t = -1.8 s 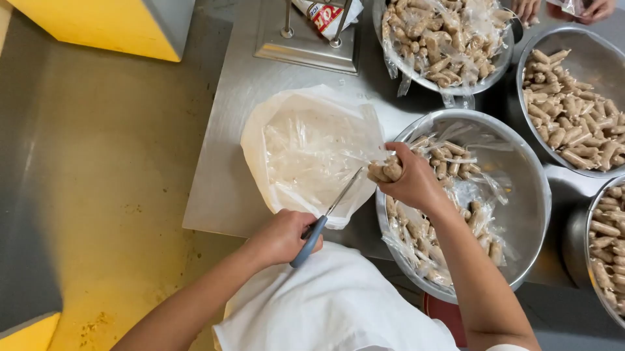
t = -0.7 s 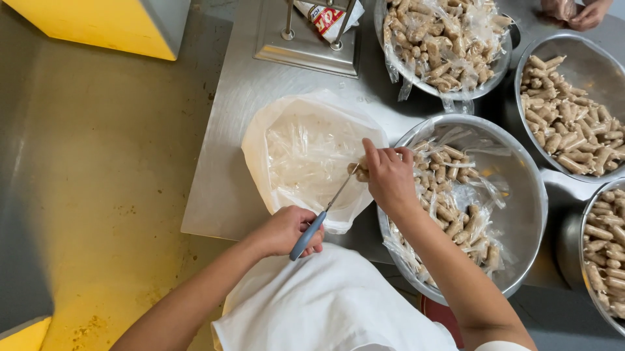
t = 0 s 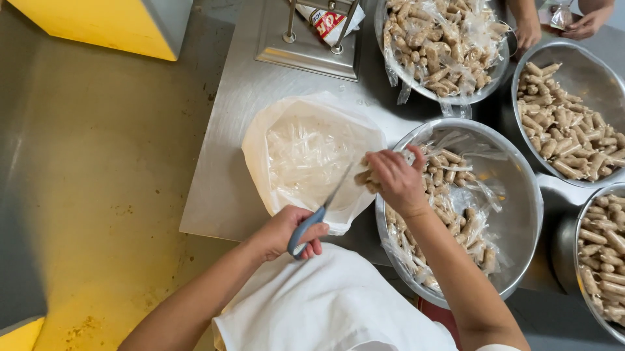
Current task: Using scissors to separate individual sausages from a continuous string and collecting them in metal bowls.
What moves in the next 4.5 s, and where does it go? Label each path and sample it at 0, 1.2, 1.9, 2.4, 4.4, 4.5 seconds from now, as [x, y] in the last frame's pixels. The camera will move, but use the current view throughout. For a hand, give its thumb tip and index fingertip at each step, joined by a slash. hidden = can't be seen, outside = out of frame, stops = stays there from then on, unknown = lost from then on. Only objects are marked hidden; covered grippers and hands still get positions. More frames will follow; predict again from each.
blue-handled scissors: [321, 211] [354, 222] [347, 217] [337, 212] [444, 224] [437, 224]
bunch of sausages: [375, 174] [400, 150] [398, 158] [390, 161] hidden hidden
left hand: [326, 230]/[322, 235] [363, 244]/[363, 251] [355, 232]/[356, 244] [347, 228]/[345, 237] [452, 238]/[445, 245] [446, 237]/[438, 245]
right hand: [365, 167]/[364, 152] [394, 146]/[402, 136] [400, 150]/[395, 142] [389, 151]/[389, 153] outside [613, 237]/[615, 231]

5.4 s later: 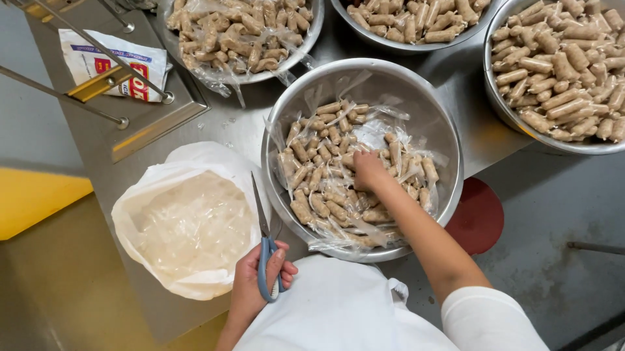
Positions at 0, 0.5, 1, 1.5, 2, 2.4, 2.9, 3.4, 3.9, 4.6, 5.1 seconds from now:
blue-handled scissors: [266, 239] [241, 250] [252, 249] [251, 245] [251, 244] [244, 250] [243, 249] [233, 251] [240, 254] [209, 276] [201, 279]
bunch of sausages: hidden [398, 127] [366, 182] [396, 177] [390, 185] [433, 188] [419, 171] [406, 159] [376, 183] [219, 212] [210, 225]
left hand: [283, 250]/[288, 251] [256, 264]/[262, 263] [266, 266]/[271, 265] [265, 261]/[272, 262] [264, 262]/[269, 261] [257, 267]/[263, 266] [258, 266]/[263, 265] [249, 265]/[256, 264] [253, 268]/[257, 266] [217, 301]/[216, 296] [211, 303]/[213, 301]
right hand: [363, 180]/[357, 161] [379, 141]/[380, 118] [379, 192]/[368, 186] [380, 188]/[386, 188] [380, 196]/[388, 188] [413, 199]/[425, 185] [399, 179]/[413, 164] [398, 168]/[410, 171] [350, 189]/[357, 175] [225, 234]/[211, 204] [221, 237]/[199, 214]

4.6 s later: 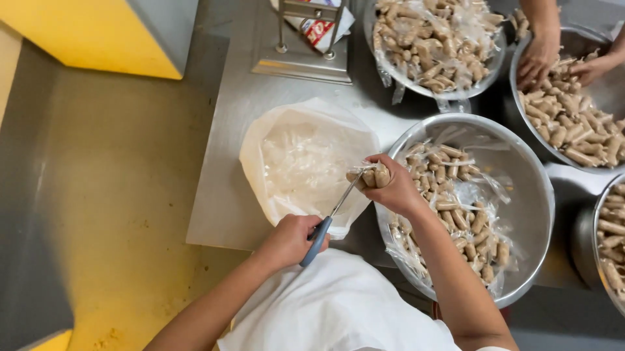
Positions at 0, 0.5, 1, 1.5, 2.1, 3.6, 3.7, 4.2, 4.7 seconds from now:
blue-handled scissors: [328, 219] [317, 217] [317, 223] [314, 217] [307, 222] [343, 220] [340, 215] [335, 211] [332, 219]
bunch of sausages: [370, 175] [350, 180] [354, 175] [353, 185] [353, 188] [387, 150] [385, 152] [376, 159] [377, 159]
left hand: [328, 244]/[320, 239] [317, 242]/[314, 242] [316, 251]/[311, 245] [314, 244]/[313, 242] [311, 241]/[307, 247] [352, 243]/[353, 248] [349, 234]/[349, 241] [343, 229]/[346, 238] [339, 240]/[342, 249]
right hand: [363, 195]/[366, 165] [354, 195]/[347, 165] [361, 182]/[359, 159] [359, 191]/[354, 172] [361, 195]/[357, 178] [383, 146]/[382, 139] [379, 148]/[380, 140] [370, 156]/[373, 146] [368, 158]/[372, 149]

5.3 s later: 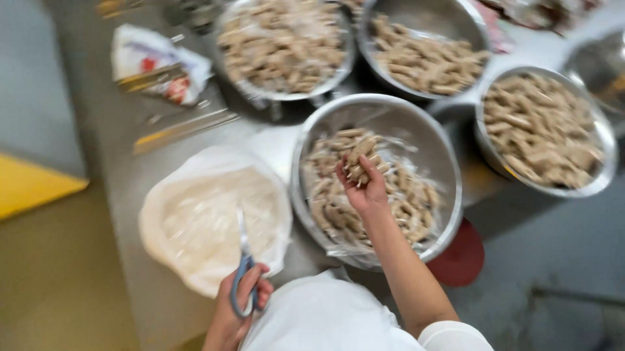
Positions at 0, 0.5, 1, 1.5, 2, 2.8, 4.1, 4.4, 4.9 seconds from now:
blue-handled scissors: [245, 257] [293, 218] [177, 249] [140, 241] [115, 237] [178, 226] [228, 229] [246, 229] [232, 244]
left hand: [257, 266]/[267, 271] [305, 226]/[310, 232] [204, 251]/[198, 251] [170, 243]/[137, 241] [146, 245]/[121, 232] [203, 234]/[189, 222] [243, 244]/[227, 226] [254, 244]/[246, 227] [240, 261]/[231, 240]
right hand: [361, 159]/[357, 156] [564, 124]/[560, 134] [278, 235]/[277, 236] [229, 180]/[213, 164] [300, 189]/[291, 177] [369, 188]/[359, 170] [375, 199]/[394, 161] [375, 212]/[371, 198] [373, 211]/[375, 186]

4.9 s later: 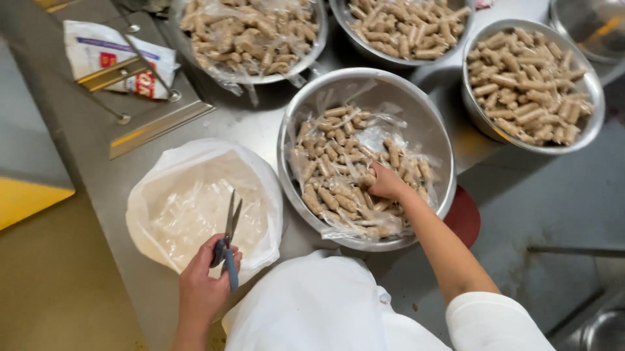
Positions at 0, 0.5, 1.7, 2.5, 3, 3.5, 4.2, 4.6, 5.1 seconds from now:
blue-handled scissors: [228, 243] [252, 248] [226, 259] [224, 272] [218, 272] [218, 271] [225, 268] [224, 269] [206, 282]
bunch of sausages: [368, 176] [361, 143] [243, 189] [245, 203] [241, 209] [233, 217] [234, 195] [229, 198] [219, 162]
left hand: [238, 258]/[226, 239] [270, 270]/[256, 246] [235, 283]/[228, 278] [232, 298]/[230, 299] [231, 294]/[231, 297] [224, 294]/[218, 299] [235, 293]/[234, 286] [236, 293]/[232, 293] [216, 303]/[235, 299]
right hand: [370, 190]/[369, 164] [371, 148]/[348, 124] [250, 206]/[225, 173] [256, 195]/[222, 178] [250, 196]/[210, 187] [243, 199]/[196, 198] [243, 217]/[213, 167] [234, 220]/[210, 170] [210, 166]/[214, 156]

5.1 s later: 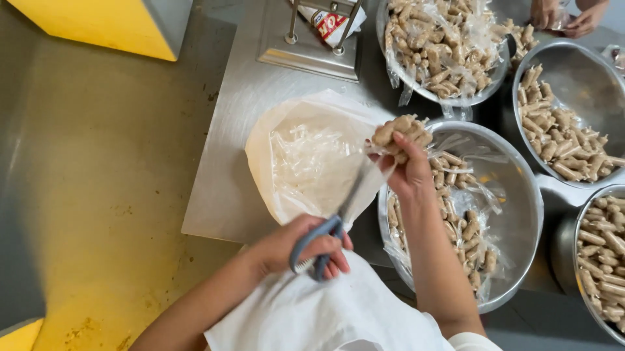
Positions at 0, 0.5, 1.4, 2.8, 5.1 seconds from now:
blue-handled scissors: [338, 219] [352, 216] [345, 213] [325, 213] [414, 173]
bunch of sausages: [400, 137] [404, 144] [387, 157] [381, 160] hidden
left hand: [342, 242]/[345, 249] [359, 235]/[360, 244] [351, 232]/[352, 242] [331, 235]/[334, 242] [425, 191]/[415, 190]
right hand: [395, 135]/[397, 129] [402, 137]/[398, 130] [375, 151]/[390, 147] [370, 157]/[380, 152] outside

